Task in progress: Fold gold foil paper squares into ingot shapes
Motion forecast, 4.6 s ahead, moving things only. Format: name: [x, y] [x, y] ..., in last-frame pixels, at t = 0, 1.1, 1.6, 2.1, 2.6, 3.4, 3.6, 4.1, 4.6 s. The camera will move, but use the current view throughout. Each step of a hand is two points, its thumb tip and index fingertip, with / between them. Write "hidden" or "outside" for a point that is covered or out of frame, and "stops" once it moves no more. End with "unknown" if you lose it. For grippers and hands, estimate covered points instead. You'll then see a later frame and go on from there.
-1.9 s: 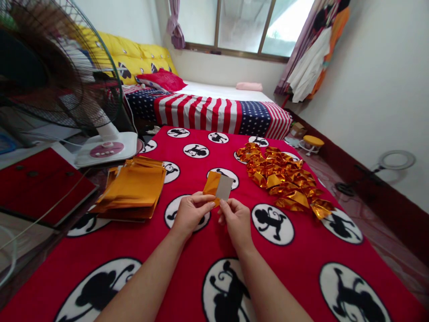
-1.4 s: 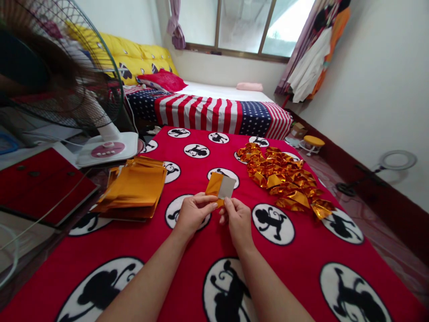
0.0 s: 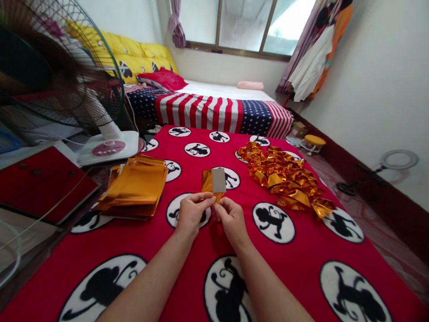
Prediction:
partly folded gold foil paper: [214, 183] [226, 191] [227, 192] [224, 203] [209, 203] [200, 213] stops
left hand: [219, 199]/[213, 195] [222, 203]/[217, 202] [216, 196]/[217, 200] [216, 205]/[217, 203] [203, 191]/[199, 184] [201, 199]/[205, 196] [200, 199]/[203, 196] [199, 209]/[204, 206] [199, 220]/[202, 214]
right hand: [215, 203]/[217, 212] [221, 198]/[221, 204] [221, 198]/[221, 204] [230, 193]/[227, 197] [219, 203]/[219, 197] [214, 218]/[205, 219] [212, 220]/[203, 226] [208, 226]/[203, 228] [207, 223]/[203, 225]

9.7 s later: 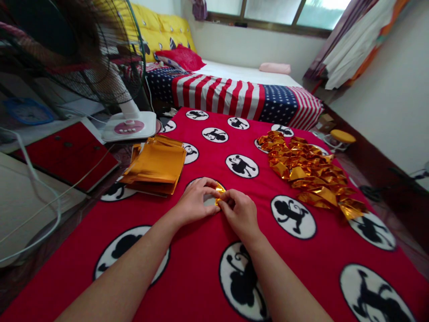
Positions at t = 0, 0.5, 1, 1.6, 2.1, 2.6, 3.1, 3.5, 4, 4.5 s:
left hand: [217, 208]/[221, 199] [219, 207]/[221, 199] [218, 207]/[220, 199] [219, 207]/[221, 199] [218, 206]/[220, 199] [219, 202]/[220, 199] [219, 202]/[221, 197] [215, 197]/[219, 196] [199, 197]/[213, 200] [206, 203]/[214, 203]
right hand: [223, 203]/[222, 202] [222, 202]/[222, 201] [221, 202]/[222, 202] [229, 201]/[229, 200] [225, 201]/[227, 202] [227, 200]/[228, 201] [226, 206]/[224, 205] [217, 212]/[216, 210] [215, 215]/[217, 211] [220, 211]/[216, 210]

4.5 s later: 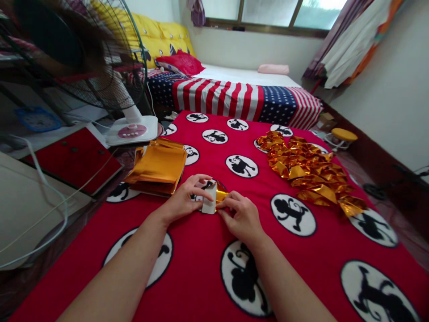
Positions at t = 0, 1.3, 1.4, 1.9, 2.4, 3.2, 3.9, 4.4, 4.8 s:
left hand: [207, 202]/[214, 202] [213, 209]/[216, 211] [213, 211]/[216, 212] [214, 206]/[212, 209] [214, 201]/[214, 205] [213, 201]/[212, 204] [212, 199]/[217, 184] [214, 201]/[216, 196] [215, 201]/[217, 197]

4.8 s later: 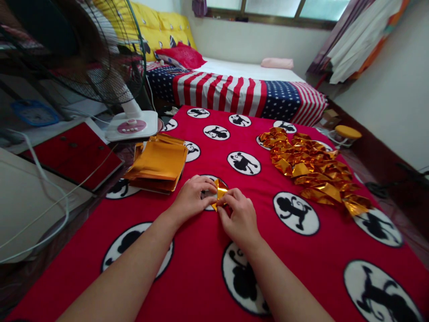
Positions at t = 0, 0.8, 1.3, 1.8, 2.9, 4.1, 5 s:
left hand: [216, 199]/[219, 194] [217, 199]/[218, 194] [220, 198]/[218, 197] [218, 197]/[218, 196] [213, 192]/[217, 192] stops
right hand: [221, 207]/[219, 206] [221, 207]/[218, 209] [233, 201]/[231, 204] [235, 199]/[232, 200] [234, 199]/[227, 192] stops

